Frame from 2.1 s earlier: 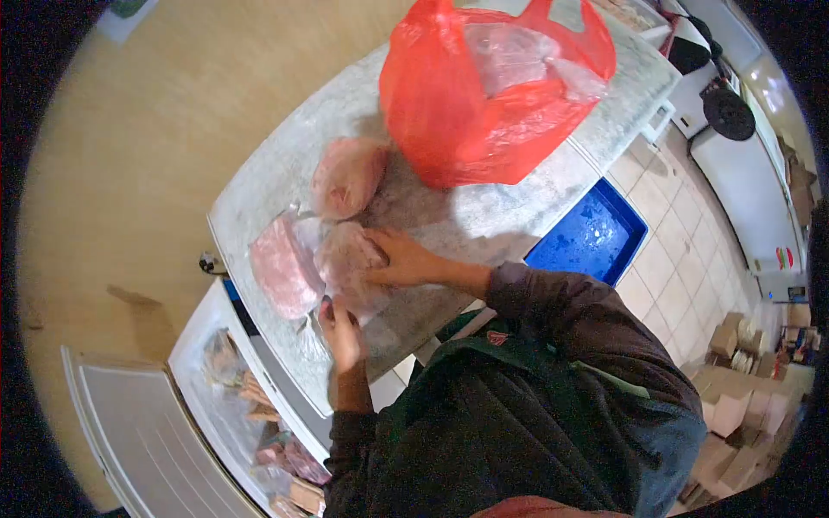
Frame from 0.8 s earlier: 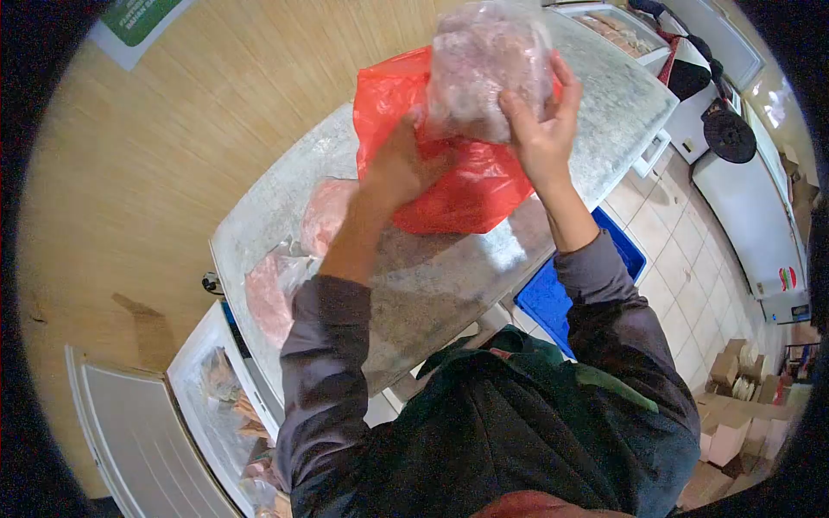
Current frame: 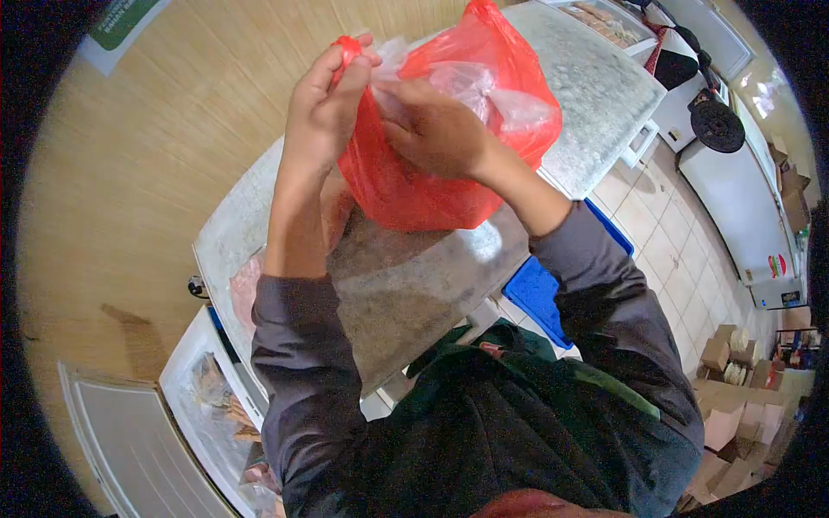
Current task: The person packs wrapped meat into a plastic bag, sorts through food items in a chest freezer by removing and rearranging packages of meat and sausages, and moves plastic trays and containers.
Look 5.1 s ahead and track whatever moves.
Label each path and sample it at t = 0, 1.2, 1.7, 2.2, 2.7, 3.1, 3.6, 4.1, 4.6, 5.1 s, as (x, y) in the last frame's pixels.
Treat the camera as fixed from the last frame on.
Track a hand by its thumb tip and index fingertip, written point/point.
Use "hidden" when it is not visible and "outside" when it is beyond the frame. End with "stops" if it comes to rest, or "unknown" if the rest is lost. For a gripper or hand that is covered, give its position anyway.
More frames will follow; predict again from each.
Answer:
red plastic bag: (440, 149) (435, 140) (435, 140) (436, 145) (466, 152) (469, 153) (466, 147) (460, 159) (462, 150) (438, 148)
wrapped pale meat chunk: (395, 101) (409, 120) stops
wrapped round pink meat: (337, 207) (318, 215) (325, 251) (283, 327) (255, 81) (478, 59) (487, 88) (498, 96) (509, 104) (508, 104)
left hand: (359, 58)/(373, 60) (322, 254)/(297, 251) (300, 287)/(308, 286) (180, 304)/(182, 281) (116, 118)/(127, 98) outside (486, 89)/(460, 40) (523, 127)/(504, 82) (472, 73)/(449, 57) (388, 64)/(391, 46)
right hand: (384, 124)/(376, 85) (308, 232)/(335, 212) (339, 294)/(332, 271) (524, 70)/(545, 46) (575, 70)/(567, 76) (589, 59)/(584, 64) (550, 22)/(545, 26) (524, 35)/(524, 25) (566, 52)/(568, 31) (538, 136)/(569, 77)

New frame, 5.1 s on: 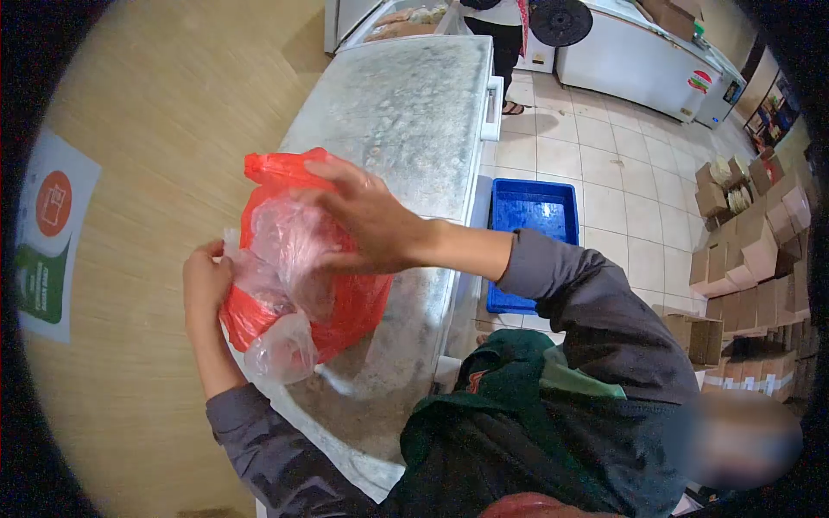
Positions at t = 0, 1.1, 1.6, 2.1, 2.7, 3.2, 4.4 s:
red plastic bag: (317, 272) (306, 281) (299, 269) (303, 276) (299, 276) (342, 273) (337, 284)
wrapped round pink meat: (295, 243) (304, 281) (307, 270) stops
wrapped flat pink meat slab: hidden (283, 446) (298, 443) (312, 449) (240, 463) (283, 213) (236, 237)
left hand: (220, 263)/(215, 242) (294, 452)/(265, 464) (316, 454)/(278, 458) (319, 458)/(295, 466) (253, 491)/(228, 452) (259, 256)/(234, 196) (204, 289)/(205, 282)
right hand: (324, 256)/(302, 192) (288, 275)/(269, 230) (296, 262)/(271, 221) (287, 256)/(256, 205) (289, 198)/(263, 173) (282, 141)/(266, 120) (258, 240)/(246, 209)

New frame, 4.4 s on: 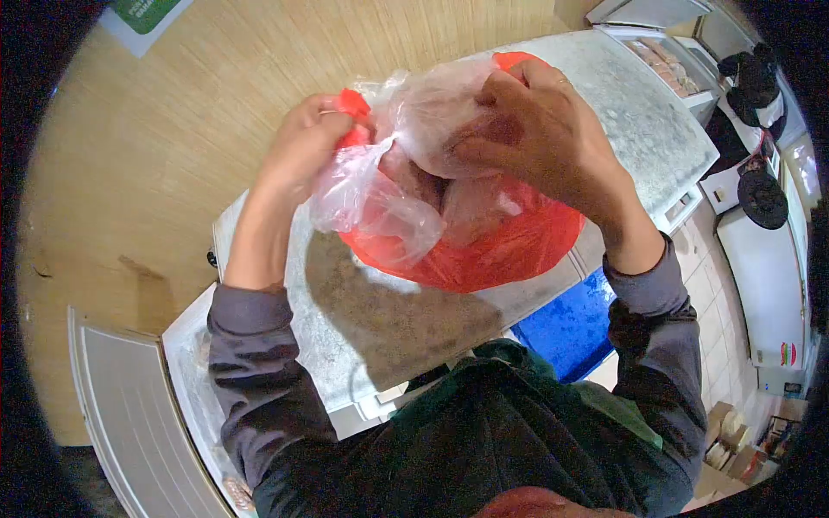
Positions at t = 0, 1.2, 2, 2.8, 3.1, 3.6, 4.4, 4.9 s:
red plastic bag: (460, 220) (473, 219) (446, 198) (429, 207) (436, 205) (449, 203) (475, 176) (475, 176)
wrapped flat pink meat slab: (453, 114) (483, 130) stops
left hand: (352, 122)/(357, 113) (279, 158)/(288, 104) (284, 164)/(300, 118) (278, 143)/(284, 114) (285, 128)/(272, 104) (301, 90)/(297, 65) (394, 279)/(334, 240) (544, 446)/(556, 433)
right hand: (482, 147)/(498, 103) (375, 204)/(365, 194) (393, 214)/(386, 185) (387, 100)/(366, 91) (349, 111)/(339, 103) (419, 115)/(400, 103) (582, 391)/(601, 370) (531, 509)/(534, 504)

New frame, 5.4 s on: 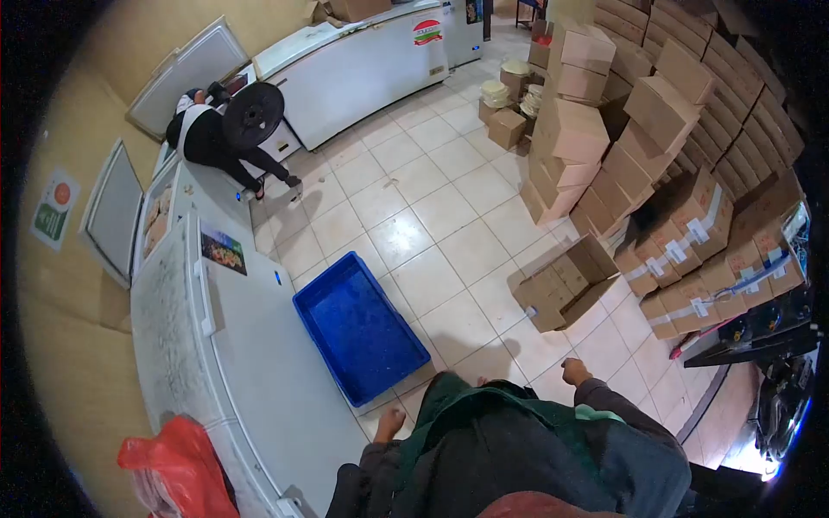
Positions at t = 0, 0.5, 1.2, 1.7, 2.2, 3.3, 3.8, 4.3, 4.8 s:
left hand: (404, 414)/(400, 413) (386, 284)/(383, 287) (407, 131)/(404, 137) (388, 76)/(386, 82) (400, 71)/(396, 74) (407, 52)/(404, 56) (411, 43)/(408, 49) (412, 48)/(411, 53) (399, 62)/(397, 67)
right hand: (565, 370)/(562, 365) (530, 254)/(528, 254) (524, 145)/(523, 147) (444, 13)/(445, 11) outside outside outside outside outside

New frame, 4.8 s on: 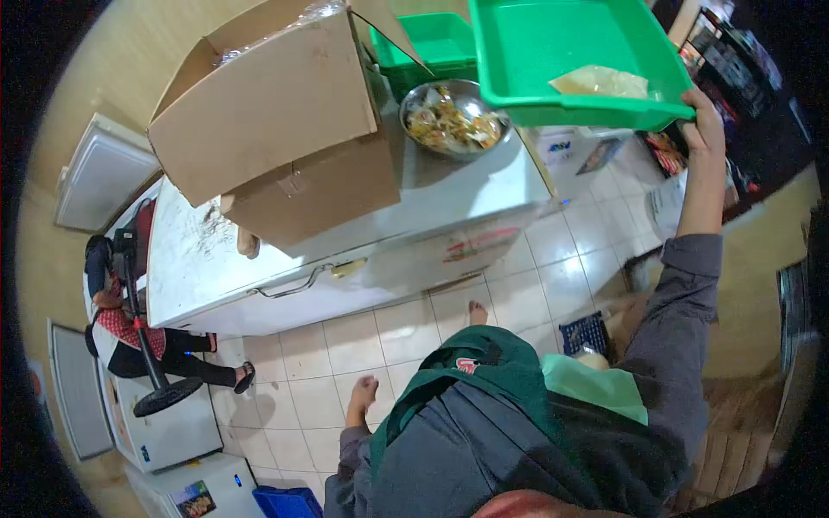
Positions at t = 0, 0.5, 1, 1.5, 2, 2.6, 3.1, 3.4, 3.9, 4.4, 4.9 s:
green plastic tray: (576, 54) (581, 176) (580, 78) (570, 66) (563, 68) (562, 57) (562, 57) (562, 57) (562, 57) (555, 74) (586, 33)
small clear bag of yellow food: (601, 84) (601, 84) (601, 84) (601, 84) (601, 84) (577, 71) (571, 57) (553, 5) (457, 51) stops
left hand: (378, 382)/(375, 378) (429, 317)/(433, 296) (481, 114)/(479, 105) (423, 56)/(418, 67) (418, 41)/(422, 50) (428, 48)/(426, 64) (432, 52)/(429, 60) (485, 74)/(481, 77) (499, 178)/(493, 173) (489, 195)/(484, 194) (480, 228)/(475, 229)
right hand: (682, 89)/(678, 81) (677, 232)/(679, 208) (650, 134)/(645, 122) (625, 111)/(618, 102) (616, 105)/(612, 100) (587, 108)/(593, 107) (582, 59)/(578, 54) outside (455, 38)/(449, 31) (597, 81)/(609, 72) (643, 77)/(650, 74)

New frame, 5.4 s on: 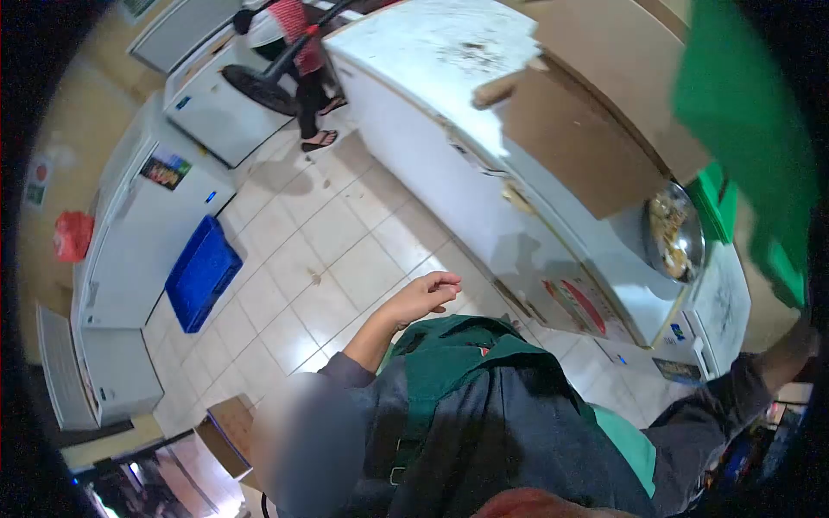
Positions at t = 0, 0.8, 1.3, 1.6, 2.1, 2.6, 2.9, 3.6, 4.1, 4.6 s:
green plastic tray: (749, 142) (156, 218) (155, 298) (134, 310) (117, 301) (98, 303) (89, 319) (72, 288) (74, 280) (74, 280)
left hand: (454, 289)/(457, 281) (183, 295)/(180, 295) (157, 338)/(155, 346) (130, 346)/(129, 350) (105, 334)/(105, 337) (107, 366)/(110, 366) (104, 369)/(105, 370) (95, 369)/(96, 370) (84, 372)/(84, 371) (84, 367)/(84, 367)

